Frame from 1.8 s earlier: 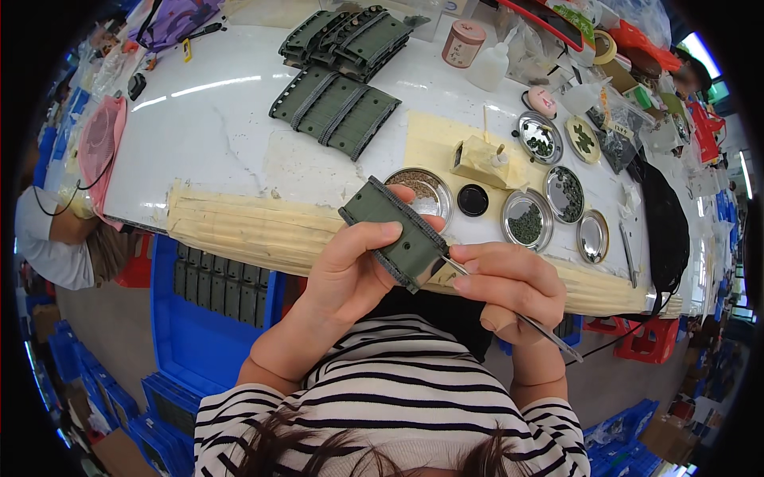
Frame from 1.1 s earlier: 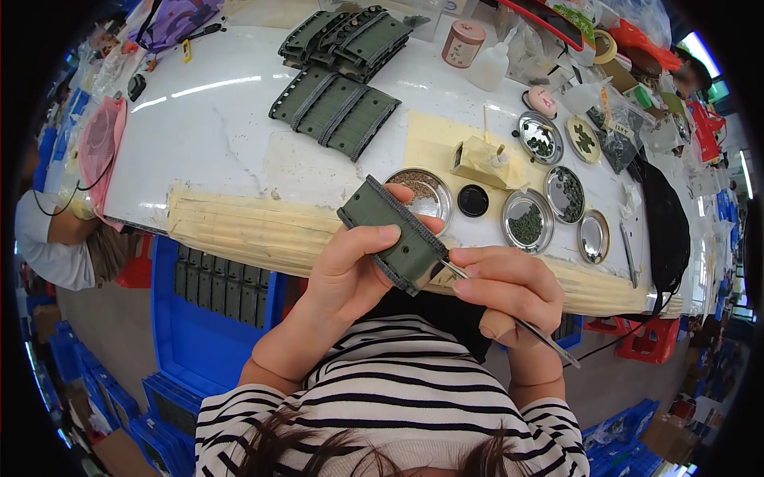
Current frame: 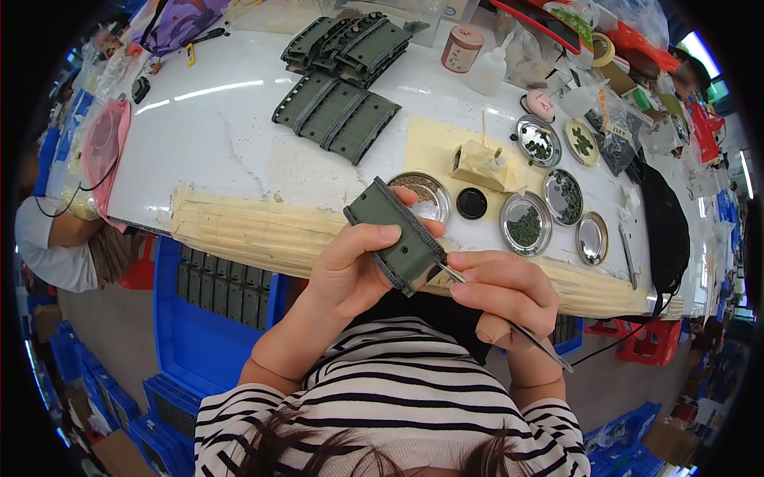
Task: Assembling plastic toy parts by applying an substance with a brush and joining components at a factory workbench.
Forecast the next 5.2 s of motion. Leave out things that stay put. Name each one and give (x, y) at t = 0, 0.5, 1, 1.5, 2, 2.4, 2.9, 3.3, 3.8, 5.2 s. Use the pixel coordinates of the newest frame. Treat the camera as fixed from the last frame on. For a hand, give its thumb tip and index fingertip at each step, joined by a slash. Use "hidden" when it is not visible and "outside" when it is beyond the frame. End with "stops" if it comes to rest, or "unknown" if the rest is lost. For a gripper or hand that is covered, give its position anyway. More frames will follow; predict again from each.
green toy tank hull: (395, 236) (392, 234) (391, 233) (395, 234) (389, 234) (343, 214) (337, 211) (351, 215) (358, 219) (409, 226)
metal tweezers: (506, 317) (505, 316) (502, 313) (510, 309) (517, 299) (506, 231) (501, 227) (483, 214) (487, 215) (507, 246)
left hand: (387, 231)/(408, 194) (384, 230)/(405, 193) (385, 227)/(403, 192) (389, 225)/(409, 192) (379, 226)/(397, 192) (343, 206)/(350, 179) (338, 199)/(347, 176) (355, 213)/(341, 164) (351, 207)/(363, 196) (401, 200)/(426, 213)
right hand: (454, 327)/(458, 287) (454, 334)/(455, 285) (463, 320)/(453, 281) (471, 302)/(459, 282) (476, 304)/(472, 270) (465, 219)/(462, 209) (456, 214)/(453, 204) (446, 204)/(447, 199) (448, 202)/(448, 198) (442, 239)/(442, 210)

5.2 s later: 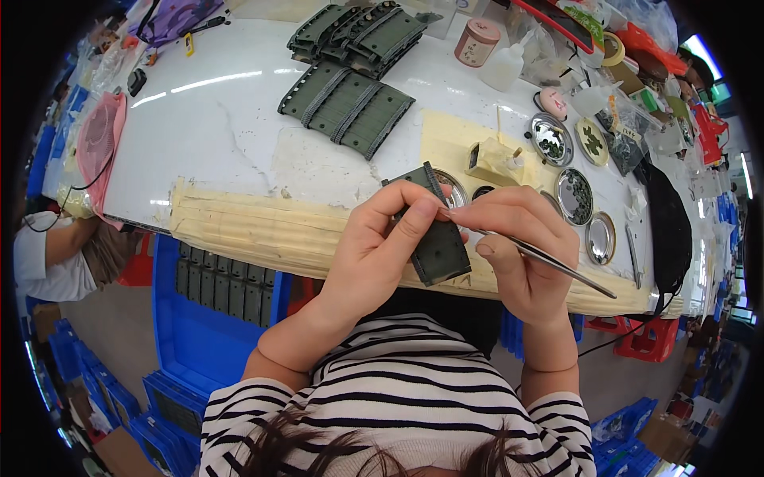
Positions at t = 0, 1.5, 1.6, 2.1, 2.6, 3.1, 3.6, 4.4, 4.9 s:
green toy tank hull: (429, 227) (439, 227) (440, 226) (428, 218) (393, 214) (392, 208) (408, 208) stops
metal tweezers: (531, 252) (530, 251) (530, 253) (569, 236) (546, 232) (565, 267) (526, 292) (523, 290) (519, 293)
left hand: (422, 200)/(445, 213) (420, 195)/(453, 205) (421, 197)/(452, 205) (427, 212)/(407, 151) (401, 216)/(398, 168) (391, 197)/(400, 164) (404, 192)/(413, 171) stops
right hand: (466, 242)/(466, 213) (482, 237)/(473, 214) (481, 237)/(472, 215) (553, 216)/(521, 208) (517, 209)/(511, 204) (528, 249)/(518, 234) (476, 284)/(468, 262) (474, 278)/(466, 256) (467, 281)/(463, 256)

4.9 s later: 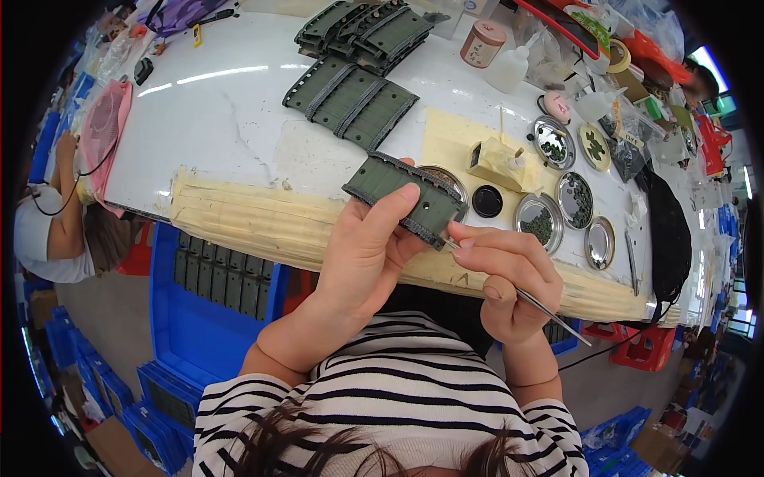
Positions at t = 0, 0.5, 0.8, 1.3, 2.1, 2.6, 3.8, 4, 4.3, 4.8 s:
green toy tank hull: (405, 200) (413, 203) (415, 205) (423, 205) (439, 179) (439, 179) (427, 197) (424, 199) (424, 200) (435, 173)
metal tweezers: (517, 292) (506, 317) (507, 318) (555, 330) (542, 334) (545, 333) (514, 310) (504, 310) (499, 312) (579, 301)
left hand: (405, 185)/(413, 165) (409, 193)/(419, 164) (412, 194)/(423, 166) (388, 158)/(434, 154) (370, 134)/(454, 159) (373, 135)/(456, 161) (370, 149)/(423, 153) (371, 151)/(418, 155) (371, 152)/(415, 158) (365, 126)/(444, 147)
right hand: (465, 278)/(462, 252) (455, 302)/(462, 269) (456, 303)/(464, 272) (523, 316)/(518, 301) (493, 367)/(502, 298) (483, 350)/(503, 289) (471, 276)/(474, 246) (471, 273)/(471, 247) (475, 276)/(470, 251) (508, 309)/(544, 250)

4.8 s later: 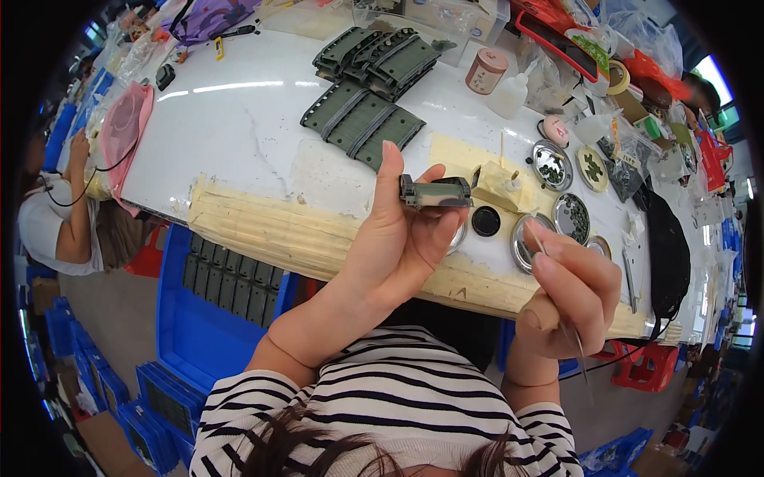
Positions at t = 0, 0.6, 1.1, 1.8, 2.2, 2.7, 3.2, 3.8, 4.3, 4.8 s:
green toy tank hull: (436, 193) (442, 170) (443, 173) (440, 201) (441, 203) (439, 204) (440, 204) (442, 205) (437, 205) (446, 241)
metal tweezers: (561, 304) (544, 316) (538, 310) (521, 319) (514, 319) (514, 318) (523, 313) (526, 311) (555, 311) (550, 274)
left hand: (374, 149)/(445, 170) (383, 134)/(456, 165) (391, 134)/(452, 168) (428, 184)/(418, 123) (433, 193)/(418, 122) (432, 195)/(415, 122) unknown
right hand: (496, 312)/(527, 259) (480, 302)/(509, 263) (474, 298)/(502, 258) (483, 318)/(486, 275) (476, 325)/(480, 278) (480, 307)/(478, 278) (508, 313)/(483, 272) (520, 317)/(492, 273) (536, 313)/(528, 270) (471, 297)/(534, 269)

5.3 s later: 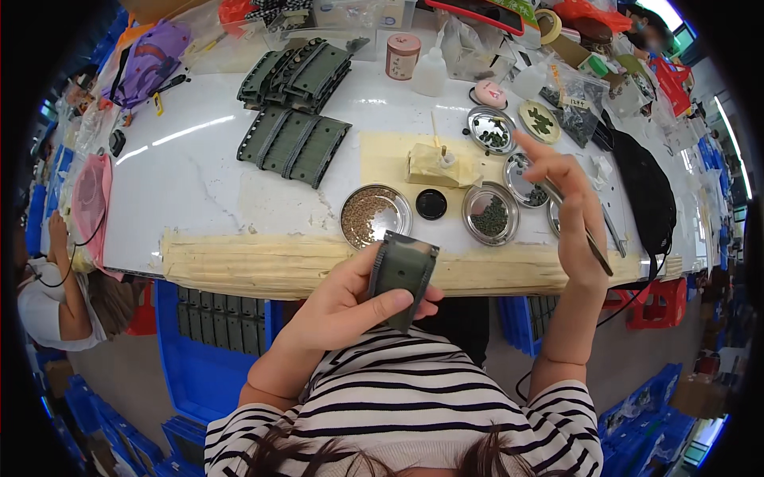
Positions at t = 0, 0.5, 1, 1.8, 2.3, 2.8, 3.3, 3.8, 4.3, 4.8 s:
green toy tank hull: (401, 279) (399, 267) (395, 262) (400, 269) (397, 268) (398, 270) (382, 272) (388, 275) (382, 275) (389, 279)
metal tweezers: (569, 217) (546, 172) (579, 173) (503, 251) (472, 293) (478, 301) (532, 234) (473, 168) (550, 184) (506, 220)
needle glue applicator with taped handle: (444, 151) (444, 151) (444, 151) (444, 151) (444, 151) (444, 151) (444, 151) (445, 150) (480, 132) (435, 197)
left hand: (409, 297)/(424, 260) (408, 278)/(410, 233) (404, 276)/(404, 233) (406, 285)/(407, 244) (404, 284)/(404, 244) (406, 283)/(407, 247) (384, 269)/(398, 240) (367, 240)/(406, 234) (362, 241)/(407, 227) (368, 245)/(417, 221)
right hand: (554, 197)/(533, 186) (525, 172)/(531, 169) (541, 171)/(546, 168) (444, 243)/(446, 229) (439, 248)/(431, 229) (440, 248)/(429, 233) (482, 195)/(480, 182) (459, 163)/(457, 145) (490, 149)/(491, 140) (460, 184)/(442, 187)

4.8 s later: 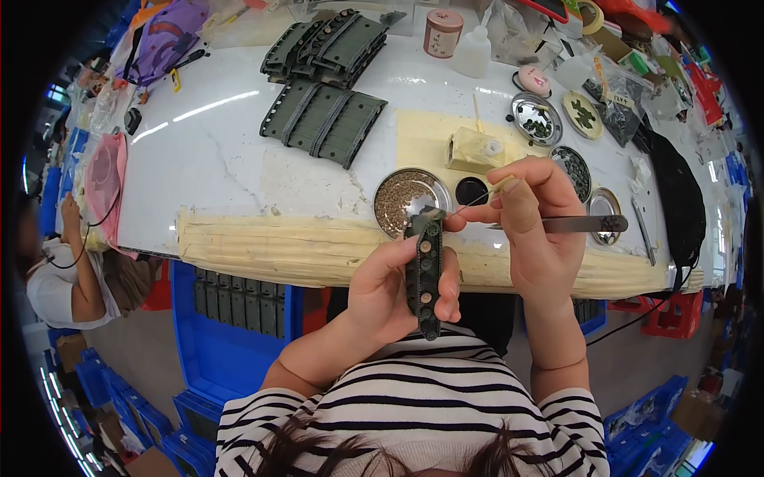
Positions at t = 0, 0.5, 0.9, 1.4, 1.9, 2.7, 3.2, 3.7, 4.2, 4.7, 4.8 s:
green toy tank hull: (426, 273) (426, 272) (426, 271) (432, 262) (420, 270) (424, 275) (419, 272) (418, 262) (407, 245) stops
metal tweezers: (561, 224) (557, 224) (562, 216) (540, 172) (630, 224) (626, 214) (616, 206) (624, 210) (539, 308) (476, 329) (489, 323)
needle glue applicator with taped handle: (489, 191) (483, 192) (493, 184) (505, 139) (495, 135) stops
right hand: (517, 179)/(494, 179) (511, 179)/(489, 178) (516, 179)/(496, 169) (516, 140)/(520, 134) (609, 222)/(611, 215) (613, 211)/(612, 207) (600, 206)/(604, 209) (615, 198)/(619, 202) (470, 262)/(466, 246) (440, 272)/(426, 247) (438, 271)/(428, 244)

